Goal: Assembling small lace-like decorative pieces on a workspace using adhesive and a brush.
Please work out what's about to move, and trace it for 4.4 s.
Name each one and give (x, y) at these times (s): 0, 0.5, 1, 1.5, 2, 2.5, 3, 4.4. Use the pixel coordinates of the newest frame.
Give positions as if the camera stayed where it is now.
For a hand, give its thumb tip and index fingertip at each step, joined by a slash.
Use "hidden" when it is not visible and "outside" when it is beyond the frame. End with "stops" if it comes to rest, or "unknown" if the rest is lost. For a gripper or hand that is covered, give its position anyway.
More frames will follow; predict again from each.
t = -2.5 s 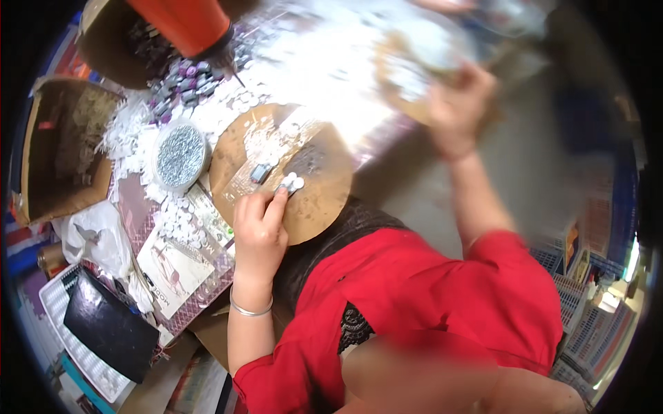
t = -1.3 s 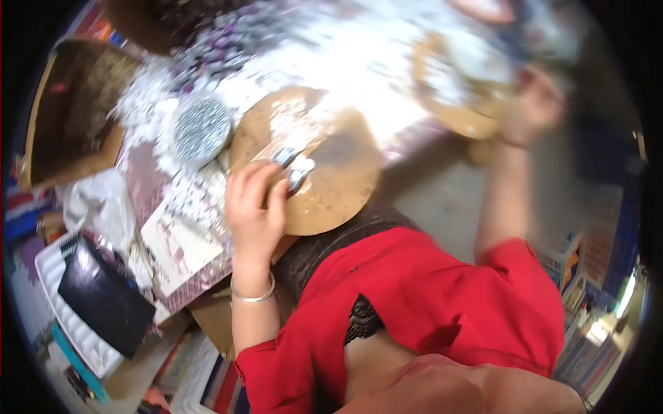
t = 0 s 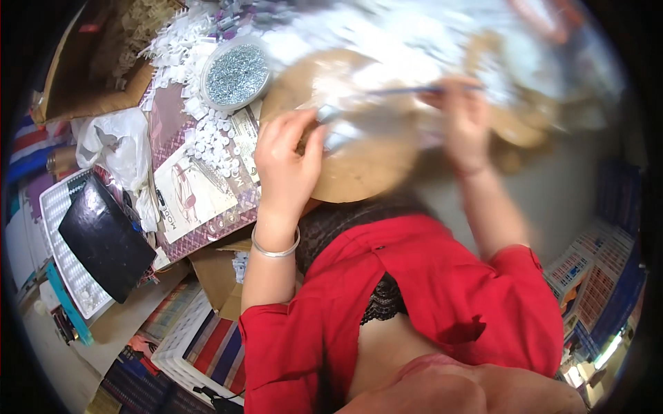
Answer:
small grey and white plastic assembly: (327, 114) (324, 113) (325, 110) (323, 111) (333, 109) (319, 103) hidden (320, 104)
left hand: (316, 128)/(312, 119) (313, 126)/(310, 116) (302, 123)/(298, 106) (319, 125)/(303, 104) (322, 120)/(318, 104) (319, 112)/(308, 95) (326, 142)/(323, 115) (342, 148)/(333, 131)
right hand: (450, 85)/(442, 79) (565, 102)/(575, 98) outside (342, 112)/(331, 94) (345, 88)/(341, 78) outside (354, 124)/(347, 101) (360, 132)/(358, 116)

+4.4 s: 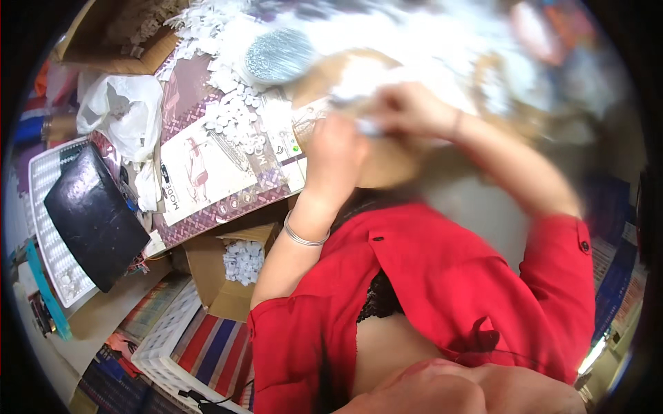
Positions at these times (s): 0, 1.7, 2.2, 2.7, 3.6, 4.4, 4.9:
orange electric screwdriver: hidden hidden (431, 19) (464, 36) outside stops
small grey and white plastic assembly: (369, 126) (375, 112) (355, 107) (360, 105) hidden hidden hidden
left hand: (360, 137)/(356, 119) (373, 129)/(372, 123) (362, 119)/(342, 82) (362, 116)/(348, 89) (205, 120)/(205, 108) (248, 138)/(244, 128) (300, 108)/(298, 105)
right hand: (378, 124)/(377, 109) (371, 87)/(371, 79) (423, 6)/outside (394, 78)/(375, 49) (242, 87)/(231, 83) (326, 131)/(324, 125) (343, 66)/(346, 56)

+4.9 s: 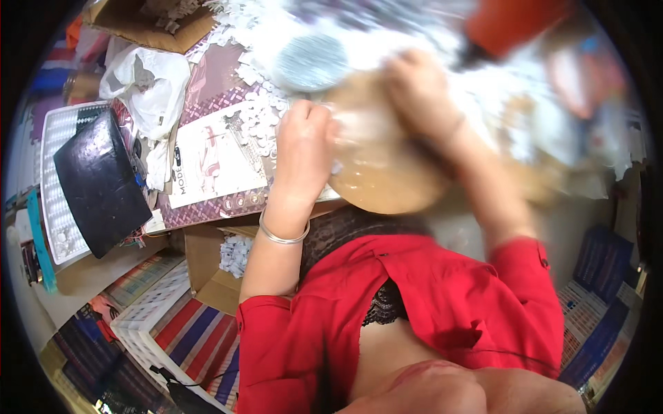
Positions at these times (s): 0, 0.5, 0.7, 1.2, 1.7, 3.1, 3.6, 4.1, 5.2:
left hand: (326, 122)/(325, 119) (357, 135)/(347, 123) (366, 146)/(357, 132) (378, 156)/(374, 140) (366, 127)/(362, 118) (387, 165)/(387, 148) (384, 162)/(381, 147) (372, 132)/(368, 115) (378, 151)/(372, 130)
right hand: (377, 88)/(382, 78) (385, 101)/(384, 99) (379, 63)/(384, 61) (376, 119)/(377, 109) (390, 100)/(396, 102) (439, 111)/(440, 106) (410, 141)/(423, 143) (482, 110)/(484, 105) (479, 111)/(484, 108)

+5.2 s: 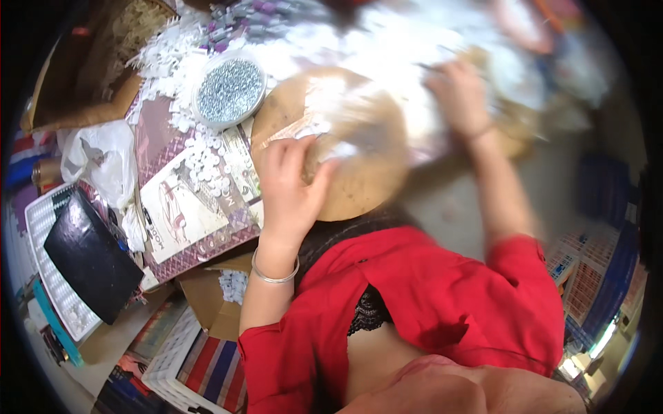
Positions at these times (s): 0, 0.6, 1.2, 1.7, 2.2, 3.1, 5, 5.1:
left hand: (325, 156)/(311, 138) (333, 163)/(325, 151) (338, 160)/(330, 148) (336, 161)/(329, 150) (338, 160)/(330, 147) (341, 158)/(333, 145) (217, 184)/(213, 183) (210, 190)/(205, 191)
right hand: (426, 78)/(430, 74) (414, 92)/(418, 83) (353, 139)/(339, 132) (356, 152)/(335, 148) (356, 145)/(356, 138) (342, 124)/(340, 120) (248, 148)/(247, 144) (245, 152)/(246, 148)

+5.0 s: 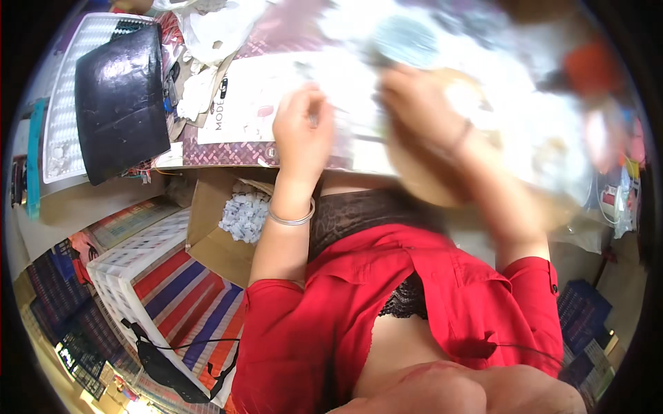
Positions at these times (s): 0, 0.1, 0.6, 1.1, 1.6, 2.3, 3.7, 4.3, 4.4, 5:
left hand: (325, 103)/(321, 100) (317, 104)/(312, 101) (342, 112)/(349, 104) (328, 115)/(324, 103) (425, 159)/(443, 147) (447, 154)/(460, 141) (429, 122)/(436, 89) (432, 124)/(441, 113) (430, 123)/(439, 114) (424, 113)/(430, 90)
right hand: (382, 92)/(382, 89) (375, 94)/(376, 92) (536, 145)/(535, 140) (361, 122)/(358, 114) (462, 146)/(464, 142) (456, 147)/(455, 134) (475, 82)/(479, 69) (488, 51)/(492, 52) (491, 52)/(494, 51) (451, 112)/(451, 87)

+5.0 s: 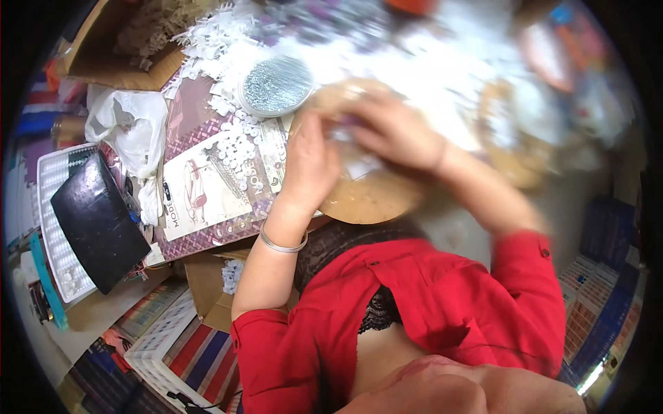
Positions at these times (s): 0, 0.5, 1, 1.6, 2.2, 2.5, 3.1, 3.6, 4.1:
thin blue brush: hidden hidden hidden hidden hidden hidden hidden (466, 128) (436, 144)
small white plastic gear housing: (342, 132) (340, 134) (338, 135) (357, 131) (351, 134) stops
left hand: (335, 139)/(328, 115) (359, 101)/(355, 93) (319, 134)/(315, 115) (339, 149)/(340, 142) (339, 169)/(339, 153) (352, 178)/(355, 161) (344, 175)/(352, 163) (342, 156)/(344, 146) (350, 175)/(356, 167)
right hand: (356, 126)/(343, 102) (360, 109)/(346, 96) (356, 125)/(345, 115) (405, 42)/(390, 45) (373, 170)/(367, 150) (393, 166)/(394, 149) (561, 144)/(566, 144) (506, 134)/(503, 126) (473, 139)/(470, 130)

